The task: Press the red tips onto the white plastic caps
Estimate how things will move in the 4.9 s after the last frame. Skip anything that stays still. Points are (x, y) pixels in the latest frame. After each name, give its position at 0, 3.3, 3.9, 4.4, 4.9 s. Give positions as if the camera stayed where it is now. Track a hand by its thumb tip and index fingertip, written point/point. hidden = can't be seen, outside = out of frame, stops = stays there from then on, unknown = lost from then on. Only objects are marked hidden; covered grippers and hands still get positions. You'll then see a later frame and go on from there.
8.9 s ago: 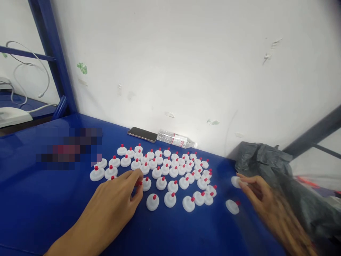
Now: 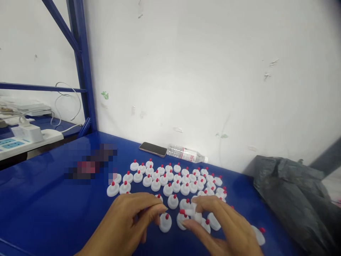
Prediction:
white plastic cap: (258, 235) (258, 235) (241, 239) (242, 244) (242, 244)
right hand: (187, 219)/(198, 213) (255, 188)/(237, 177) (212, 169)/(201, 164) (219, 162)/(204, 161) (213, 161)/(197, 162)

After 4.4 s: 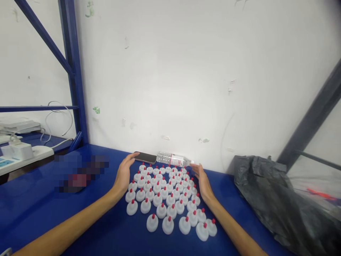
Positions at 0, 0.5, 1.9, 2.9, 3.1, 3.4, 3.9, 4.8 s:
left hand: (134, 159)/(140, 155) (137, 156)/(144, 159) (150, 164)/(155, 162) (150, 166)/(154, 167) (151, 167)/(154, 168) (152, 165)/(153, 166) (152, 166)/(152, 166) (133, 165)/(137, 158)
right hand: (201, 164)/(190, 165) (195, 164)/(183, 166) (189, 168)/(178, 169) (189, 168)/(178, 171) (189, 168)/(178, 170) (190, 167)/(178, 170) (189, 168)/(178, 170) (197, 164)/(190, 168)

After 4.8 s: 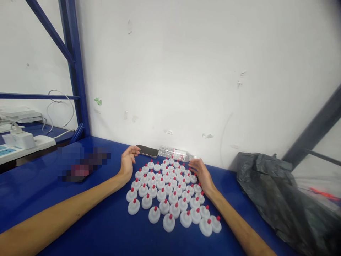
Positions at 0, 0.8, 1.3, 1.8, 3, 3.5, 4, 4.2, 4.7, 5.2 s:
left hand: (134, 157)/(139, 151) (136, 146)/(138, 150) (140, 149)/(140, 150) unknown
right hand: (200, 159)/(192, 163) (211, 159)/(217, 162) (210, 159)/(210, 160) (204, 162)/(202, 159) unknown

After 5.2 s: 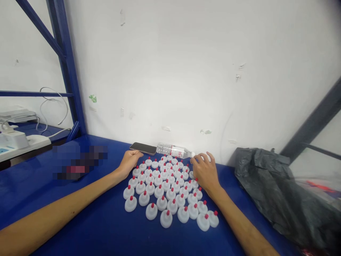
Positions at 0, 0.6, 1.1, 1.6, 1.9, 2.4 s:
left hand: (144, 154)/(134, 159) (144, 154)/(134, 160) (134, 147)/(130, 152) (135, 151)/(136, 146) (147, 154)/(148, 154) (150, 159)/(150, 160)
right hand: (196, 165)/(191, 162) (203, 163)/(193, 158) (205, 163)/(196, 160) (204, 163)/(197, 163) (198, 165)/(192, 165) (195, 168)/(189, 168)

